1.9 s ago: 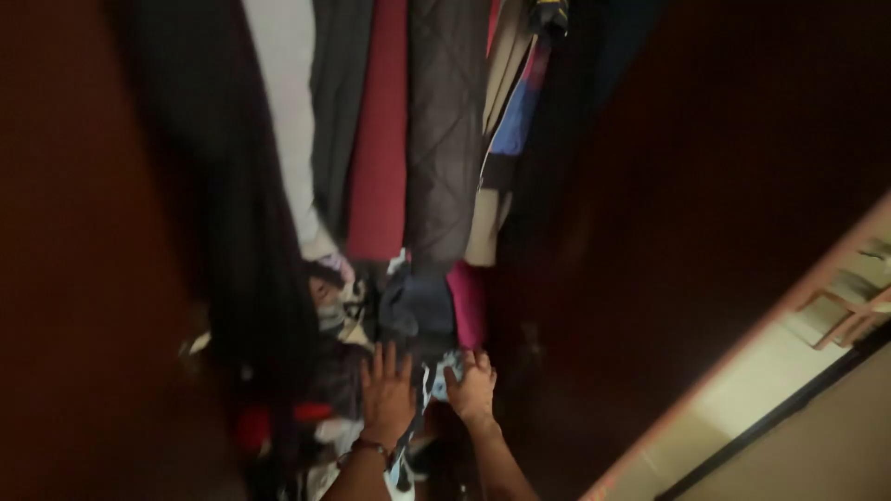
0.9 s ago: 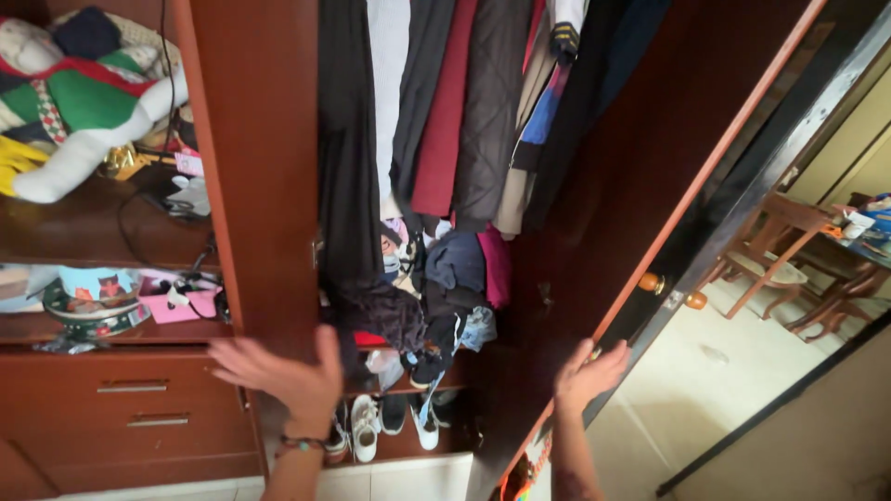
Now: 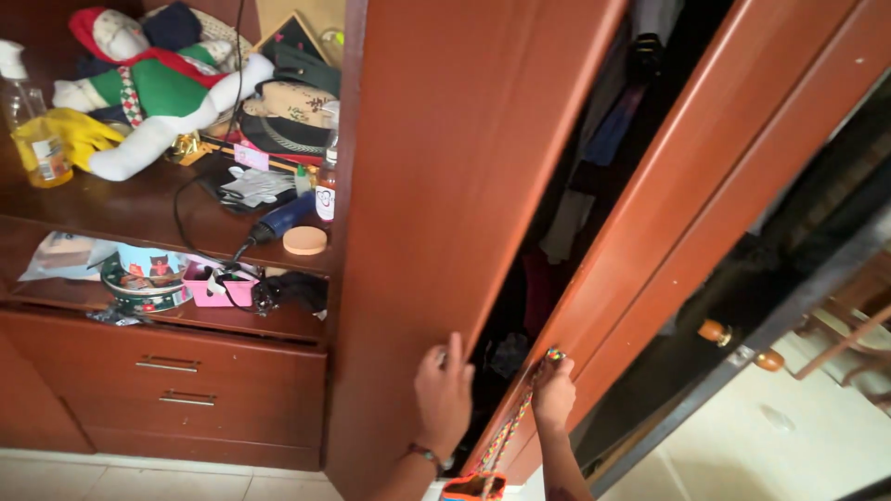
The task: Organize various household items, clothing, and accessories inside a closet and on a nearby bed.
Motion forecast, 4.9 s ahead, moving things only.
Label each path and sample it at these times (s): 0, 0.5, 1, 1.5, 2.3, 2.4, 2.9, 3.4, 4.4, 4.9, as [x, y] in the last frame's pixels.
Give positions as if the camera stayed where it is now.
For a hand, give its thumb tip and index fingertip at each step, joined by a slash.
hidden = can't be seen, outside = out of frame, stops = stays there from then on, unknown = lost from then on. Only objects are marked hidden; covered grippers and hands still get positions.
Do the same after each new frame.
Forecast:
reddish wooden wardrobe door: [439, 209] [445, 195] [434, 183] [250, 128] stops
reddish wooden wardrobe door: [703, 209] [665, 202] [614, 203] [208, 158] stops
gray work gloves: [258, 186] [258, 186] [258, 186] [258, 186] [258, 186] [258, 186] [261, 195] [290, 186] [196, 210] [196, 210]
black cloth with gray stripe: [223, 184] [223, 184] [223, 184] [223, 184] [223, 184] [223, 184] [223, 184] [260, 201] [200, 159] [171, 156]
left hand: [466, 366]/[452, 334] [490, 342]/[480, 304] [430, 358]/[426, 328] [300, 288]/[306, 263] [211, 222]/[222, 211] [217, 218]/[226, 208] [236, 225]/[237, 196] [256, 234]/[257, 224] [159, 139]/[170, 136] [119, 124]/[112, 119]
right hand: [545, 359]/[556, 365] [509, 322]/[519, 327] [445, 359]/[468, 335] [303, 291]/[311, 268] [254, 209]/[262, 198] [251, 207]/[262, 185] [265, 231]/[261, 220] [299, 226]/[309, 209] [226, 170]/[258, 164] [241, 170]/[243, 171]

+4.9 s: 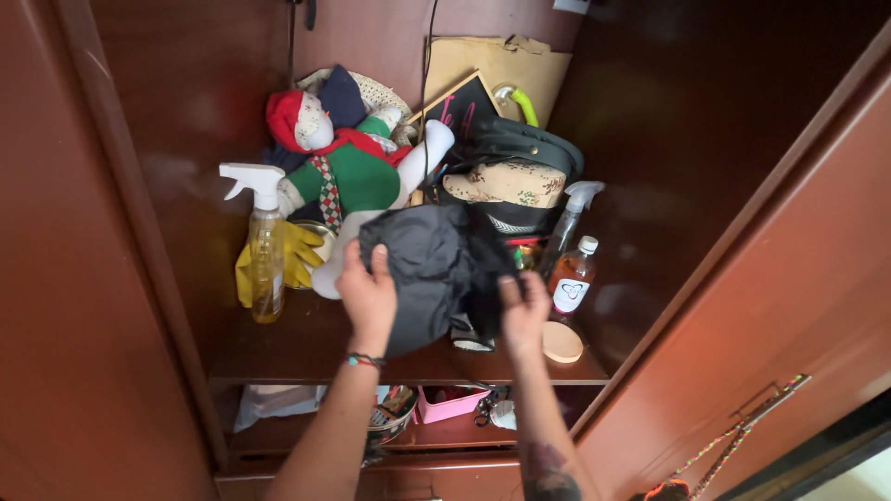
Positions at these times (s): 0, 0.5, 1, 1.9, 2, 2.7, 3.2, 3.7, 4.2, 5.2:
gray work gloves: [471, 335] [471, 335] [484, 285] [398, 291] stops
black cloth with gray stripe: [434, 274] [421, 280] [397, 314] [381, 332] stops
yellow rubber glove: [297, 255] [297, 255] [297, 255] [297, 255] [297, 255] [297, 255] [269, 259] [323, 216] [432, 270] [408, 340]
left hand: [384, 247]/[367, 240] [419, 304]/[431, 275] [410, 347]/[423, 319] [383, 315]/[339, 299] [388, 318]/[356, 299] [320, 293]/[264, 277] [291, 296]/[255, 286] [288, 296]/[251, 284] [342, 297]/[305, 274] [405, 326]/[392, 307]
right hand: [504, 278]/[505, 278] [440, 325]/[434, 311] [486, 318]/[483, 300] [438, 311]/[461, 281] [410, 337]/[424, 297] [393, 313]/[399, 299] [299, 258]/[311, 223] [364, 208]/[371, 204] [461, 231]/[457, 231] [439, 309]/[436, 300]

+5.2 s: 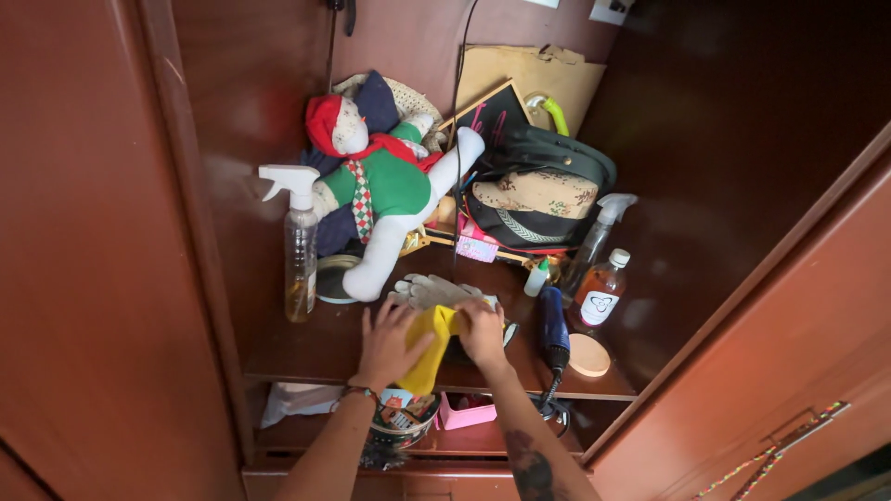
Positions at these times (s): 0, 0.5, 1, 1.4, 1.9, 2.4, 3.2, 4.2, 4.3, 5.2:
gray work gloves: [445, 295] [445, 295] [451, 305] [455, 311] [458, 252] [433, 280] [629, 365] hidden hidden hidden
black cloth with gray stripe: [403, 336] [403, 336] [403, 336] [403, 336] [431, 264] [386, 250] [596, 292] hidden hidden hidden
yellow rubber glove: [430, 345] [464, 310] [451, 318] [391, 280] [372, 279] [373, 272] [570, 301] hidden hidden hidden
left hand: [426, 331]/[414, 311] [462, 288]/[454, 273] [441, 297]/[428, 284] [383, 272]/[376, 265] [361, 274]/[346, 270] [412, 273]/[395, 259] [615, 337]/[618, 325] unknown
right hand: [460, 315]/[457, 306] [487, 285]/[472, 282] [463, 296]/[465, 280] [433, 357]/[431, 301] [464, 286]/[469, 266] [419, 319]/[416, 281] [644, 348]/[650, 335] unknown

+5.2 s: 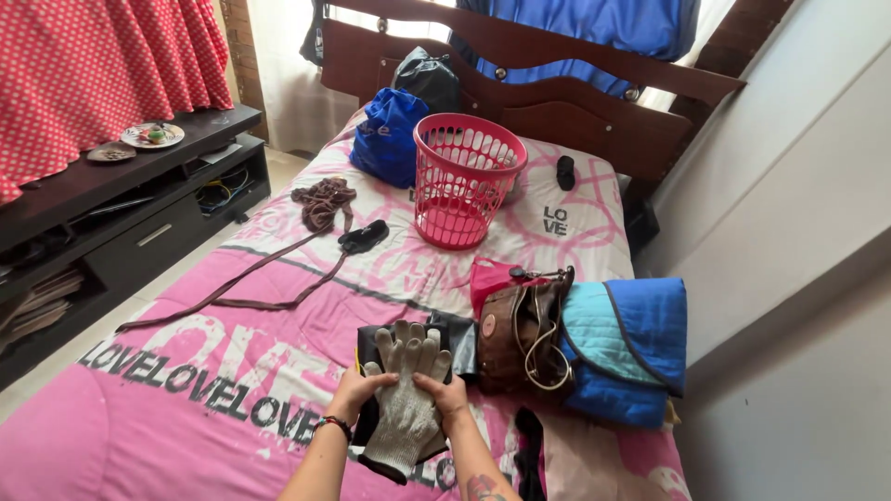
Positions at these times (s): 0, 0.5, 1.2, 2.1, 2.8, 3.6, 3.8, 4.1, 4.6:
black cloth with gray stripe: [370, 362] [375, 396] hidden hidden hidden hidden hidden hidden hidden
left hand: [396, 379]/[389, 361] [389, 344]/[360, 325] outside unknown
right hand: [416, 377]/[418, 369] [415, 352]/[437, 342] outside/[68, 474] unknown

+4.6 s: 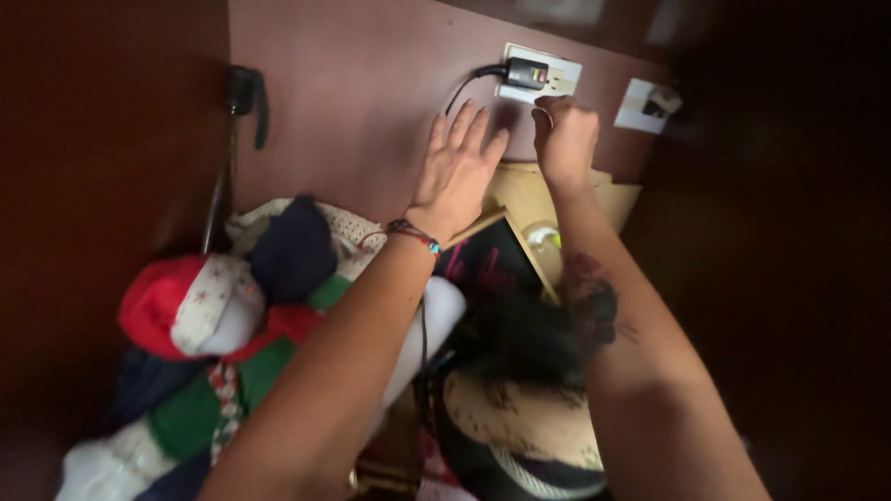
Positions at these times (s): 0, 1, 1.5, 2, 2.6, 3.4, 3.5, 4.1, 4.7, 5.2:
left hand: [483, 176]/[501, 129] [444, 179]/[457, 154] [436, 169]/[433, 165] [444, 244]/[440, 232] outside outside outside outside outside outside
right hand: [538, 110]/[537, 100] [531, 98]/[537, 66] [560, 79]/[569, 51] [635, 198]/[664, 147] outside outside outside outside outside outside

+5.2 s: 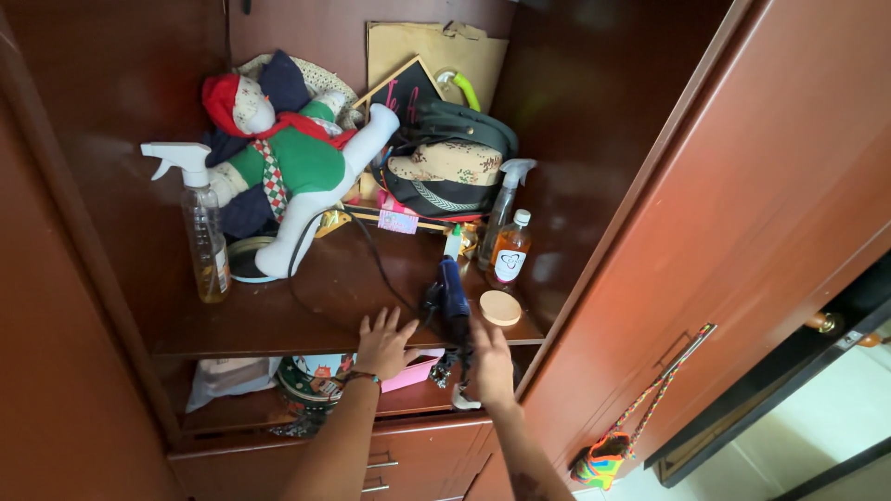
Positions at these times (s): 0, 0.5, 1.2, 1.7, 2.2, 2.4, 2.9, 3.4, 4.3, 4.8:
blue hair dryer with black cord: [454, 298] [460, 297] [477, 299] [472, 352] [475, 426] [476, 425] [454, 454] [459, 422] [470, 441] [468, 426]
left hand: [418, 354]/[415, 321] [420, 360]/[418, 312] [407, 269]/[400, 274] [455, 226]/[446, 241] [459, 306]/[444, 300] [458, 336]/[440, 321] [453, 347]/[447, 346] [454, 387]/[444, 363] [474, 328]/[462, 330] [494, 309]/[488, 309]
right hand: [475, 344]/[478, 312] [456, 373]/[450, 365] [502, 242]/[494, 217] [523, 245]/[520, 233] [496, 316]/[511, 292] [493, 336]/[508, 313] [499, 355]/[499, 340] [490, 362]/[498, 319] [484, 357]/[491, 333] [489, 372]/[498, 333]

